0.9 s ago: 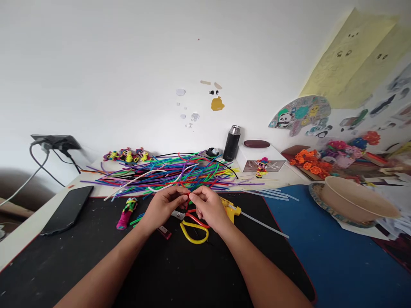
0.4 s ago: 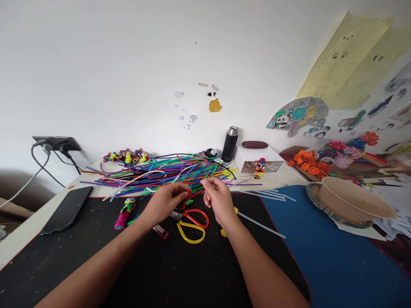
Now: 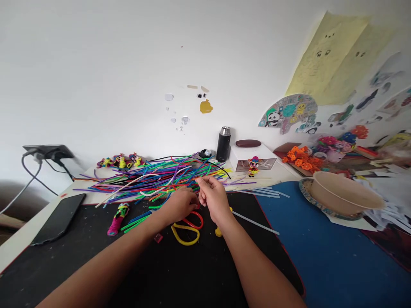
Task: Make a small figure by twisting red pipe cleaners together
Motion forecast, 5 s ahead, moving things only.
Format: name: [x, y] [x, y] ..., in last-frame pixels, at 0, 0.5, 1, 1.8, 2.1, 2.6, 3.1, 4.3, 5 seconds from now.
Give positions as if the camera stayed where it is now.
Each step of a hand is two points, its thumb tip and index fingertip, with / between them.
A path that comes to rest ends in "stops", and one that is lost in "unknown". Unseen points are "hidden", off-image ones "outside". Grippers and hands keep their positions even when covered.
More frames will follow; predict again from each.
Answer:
short red pipe cleaner: [196, 192] [191, 195] [186, 195] [181, 194] [182, 193] [179, 198] hidden [181, 200] [177, 202]
small green pipe cleaner piece: [184, 204] [184, 204] [182, 200] [179, 192] [179, 193] [181, 195] [182, 196] [180, 196] [178, 197]
left hand: [195, 204]/[196, 208] [184, 194]/[187, 195] [183, 204]/[187, 204] [180, 194]/[180, 192] [181, 195]/[182, 191] [179, 195]/[181, 196] [177, 197]/[183, 197] [180, 197]/[181, 196] [180, 200]/[175, 200]
right hand: [197, 178]/[199, 183] [195, 179]/[197, 184] [188, 184]/[191, 190] [181, 191]/[183, 197] [181, 191]/[184, 195] [182, 193]/[184, 198] [185, 197]/[185, 202] [180, 193]/[186, 199] [178, 194]/[185, 201]

